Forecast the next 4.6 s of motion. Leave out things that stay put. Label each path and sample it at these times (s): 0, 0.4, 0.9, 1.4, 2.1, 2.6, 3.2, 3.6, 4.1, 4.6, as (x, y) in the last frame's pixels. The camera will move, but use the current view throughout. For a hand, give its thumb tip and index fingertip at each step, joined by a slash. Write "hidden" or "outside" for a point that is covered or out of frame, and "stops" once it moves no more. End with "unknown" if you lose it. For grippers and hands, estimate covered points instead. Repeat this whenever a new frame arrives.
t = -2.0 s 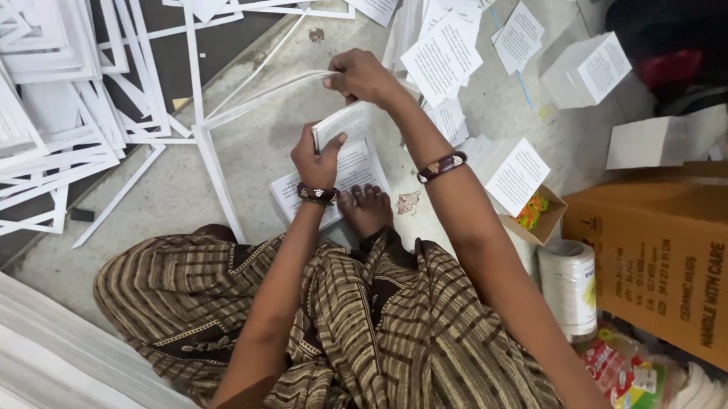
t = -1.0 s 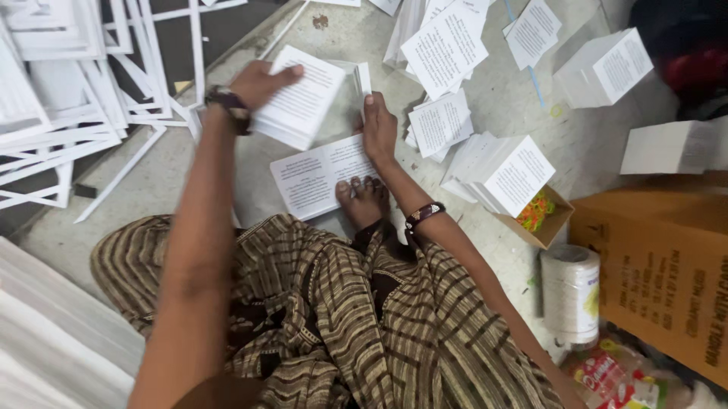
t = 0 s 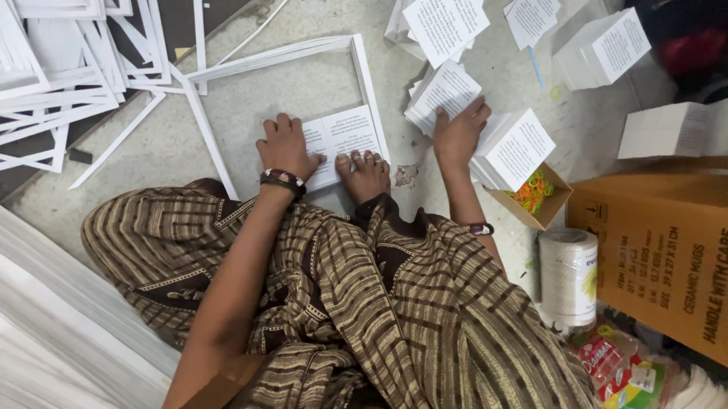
white paper border frame: (276, 57) (276, 55) (272, 51) (264, 41) (289, 99) hidden hidden hidden hidden hidden
stack of square printed cards: (336, 142) (326, 146) (328, 144) (344, 130) (35, 157) (174, 111) (293, 113) (285, 119) (302, 100) (324, 110)
left hand: (321, 159)/(296, 127) (335, 136)/(303, 112) (336, 144)/(309, 119) (341, 141)/(325, 122) (82, 169)/(91, 134) (214, 106)/(202, 86) (294, 121)/(284, 114) (277, 106)/(274, 102) (258, 97)/(267, 71) (315, 121)/(286, 71)
right hand: (441, 110)/(482, 97) (370, 117)/(380, 99) (360, 92)/(364, 104) (363, 78)/(357, 92) outside unknown

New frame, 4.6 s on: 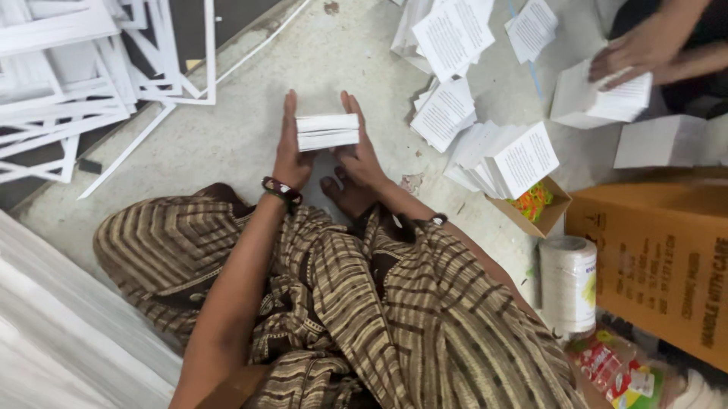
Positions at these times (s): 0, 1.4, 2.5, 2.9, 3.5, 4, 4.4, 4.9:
stack of square printed cards: (328, 132) (440, 122) stops
small cardboard box of rubber bands: (538, 204) (538, 204) (538, 204) (533, 212) (500, 256) stops
tall uneven stack of printed cards: (511, 159) (511, 159) (511, 159) (535, 167) (521, 168) (558, 165) (582, 158) (582, 158)
left hand: (317, 142)/(290, 95) (334, 146)/(331, 127) (447, 186)/(434, 174) (468, 173)/(451, 166) (460, 157)/(436, 166) (513, 148)/(484, 170) (487, 167)/(483, 149) (438, 111)/(412, 103)
right hand: (332, 146)/(350, 97) (430, 96)/(477, 57) (538, 212)/(521, 211) (490, 230)/(495, 227) (520, 187)/(500, 189) (562, 176)/(540, 170) (574, 192)/(584, 197) (441, 126)/(457, 125)

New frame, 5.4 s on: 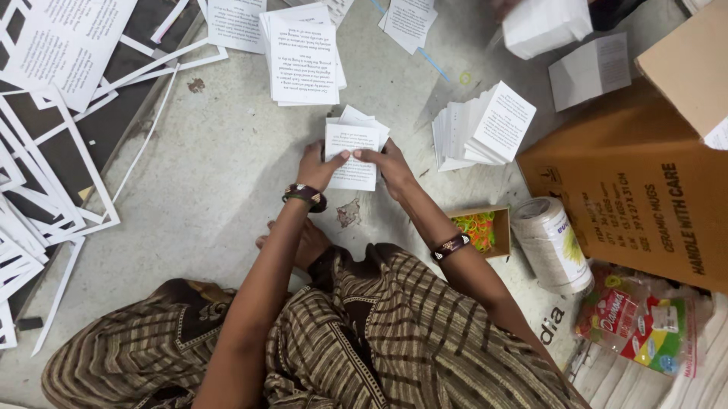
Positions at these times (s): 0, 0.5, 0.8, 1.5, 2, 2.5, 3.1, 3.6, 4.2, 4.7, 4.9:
stack of square printed cards: (353, 153) (363, 169) (360, 170) (350, 164) (383, 134) (409, 93) stops
stack of larger printed cards: (304, 58) (304, 58) (304, 58) (304, 58) (304, 58) (304, 58) (335, 65) stops
thin stack of printed cards: (237, 22) (237, 22) (237, 22) (237, 22) (237, 22) (237, 22) (237, 22) (237, 22) (237, 22) (252, 16) (261, 63)
left hand: (351, 153)/(333, 143) (350, 191)/(334, 137) (344, 186)/(328, 136) (346, 186)/(338, 140) (363, 168)/(337, 128) (251, 69)/(255, 71) (314, 37)/(310, 55) (326, 39)/(328, 59) (239, 29)/(214, 15) (249, 18)/(225, 16) (252, 71)/(239, 77)
right hand: (359, 155)/(362, 139) (356, 195)/(382, 135) (355, 192)/(378, 135) (350, 196)/(360, 137) (397, 149)/(393, 97) (388, 47)/(394, 24) (368, 30)/(343, 38) (384, 54)/(361, 58) (422, 74)/(421, 70) (391, 124)/(395, 103) (365, 126)/(371, 96)

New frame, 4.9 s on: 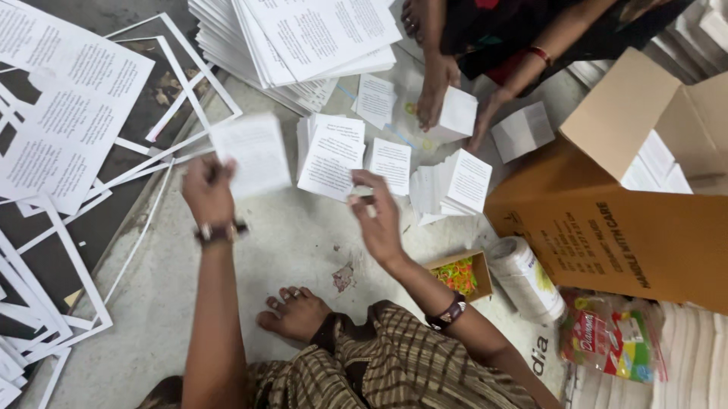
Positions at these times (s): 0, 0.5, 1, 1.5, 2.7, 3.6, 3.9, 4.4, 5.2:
thin stack of printed cards: (251, 156) (392, 157) (380, 161) stops
stack of large printed sheets: (322, 31) (322, 31) (322, 31) outside (282, 39) (209, 260) (239, 287) (228, 249) (206, 244)
left hand: (235, 159)/(222, 165) (225, 266)/(217, 253) (214, 182)/(204, 172) (263, 37)/(234, 43) (232, 37)/(232, 39) (178, 292)/(164, 283) (198, 296)/(151, 281) (189, 283)/(175, 270) (125, 276)/(167, 261)
right hand: (349, 200)/(353, 174) (395, 157)/(416, 132) (392, 34)/(405, 22) (358, 34)/(368, 34) (343, 45)/(338, 42) (277, 234)/(272, 223) (279, 242)/(273, 203) (282, 224)/(277, 211) (264, 217)/(259, 215)

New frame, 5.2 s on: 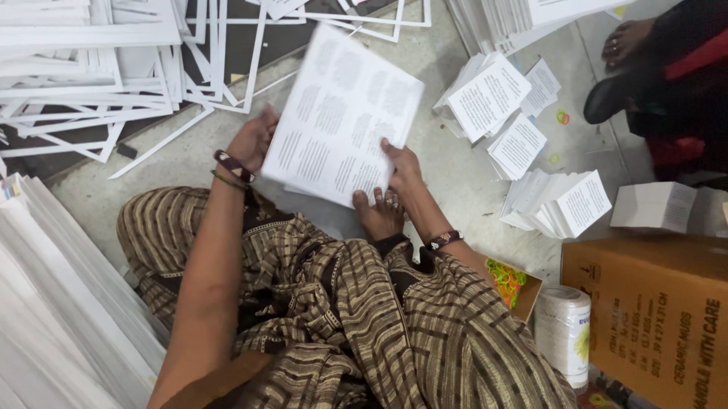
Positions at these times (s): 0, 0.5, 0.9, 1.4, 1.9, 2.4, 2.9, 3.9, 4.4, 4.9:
stack of large printed sheets: (344, 117) (349, 107) (341, 114) (345, 120) (344, 120) (344, 120) (344, 120) (339, 120) (337, 118) (334, 131)
loose printed card: hidden (307, 174) (306, 184) (247, 184) (328, 156) (329, 167) (346, 159) (516, 147) stops
loose printed card: hidden hidden hidden (334, 205) (372, 212) (406, 181) (348, 161) (515, 147) hidden hidden
left hand: (271, 104)/(297, 119) (255, 128)/(267, 127) (309, 161)/(299, 147) (211, 183)/(211, 167) (298, 162)/(301, 153) (304, 161)/(307, 148) (327, 165)/(331, 157) (277, 172)/(251, 160) (293, 165)/(285, 164) (275, 144)/(260, 148)
right hand: (381, 138)/(376, 136) (386, 129)/(379, 128) (376, 138)/(373, 135) (375, 150)/(371, 144) (392, 186)/(383, 164) (428, 161)/(419, 153) (358, 162)/(366, 133) (556, 153)/(580, 134) (375, 75)/(389, 49) (375, 92)/(392, 76)

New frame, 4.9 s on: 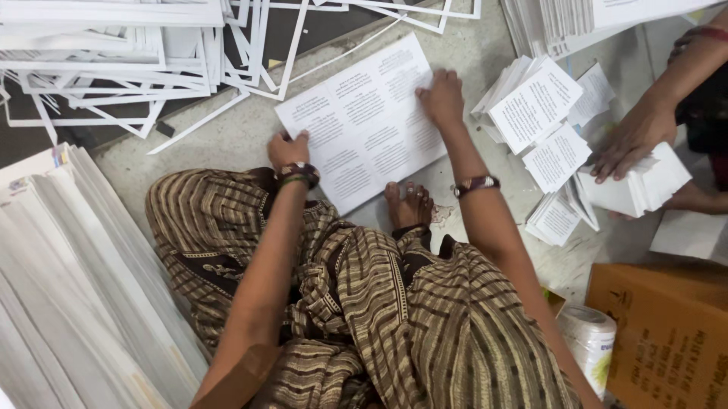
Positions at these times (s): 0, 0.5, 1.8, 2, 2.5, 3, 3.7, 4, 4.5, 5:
stack of large printed sheets: (366, 123) (361, 150) (375, 145) (380, 144) (386, 147) (390, 141) stops
bundle of printed cards: hidden hidden (321, 149) (318, 147) (320, 154) (319, 175) (334, 177) (335, 179) (330, 204) (435, 171)
left hand: (306, 132)/(292, 134) (312, 125)/(313, 123) (305, 81)/(310, 96) (312, 87)/(308, 97) (301, 81)/(313, 96) (311, 167)/(310, 158) (300, 149)/(310, 151) (299, 146)/(310, 152) (297, 148)/(309, 159) (298, 148)/(299, 148)
right hand: (412, 86)/(433, 70) (395, 118)/(408, 96) (315, 133)/(322, 118) (313, 134)/(320, 119) (317, 148)/(321, 136) (327, 171)/(319, 167) (335, 185)/(359, 148) (326, 186)/(315, 129) (332, 208)/(338, 198) (436, 187)/(453, 166)

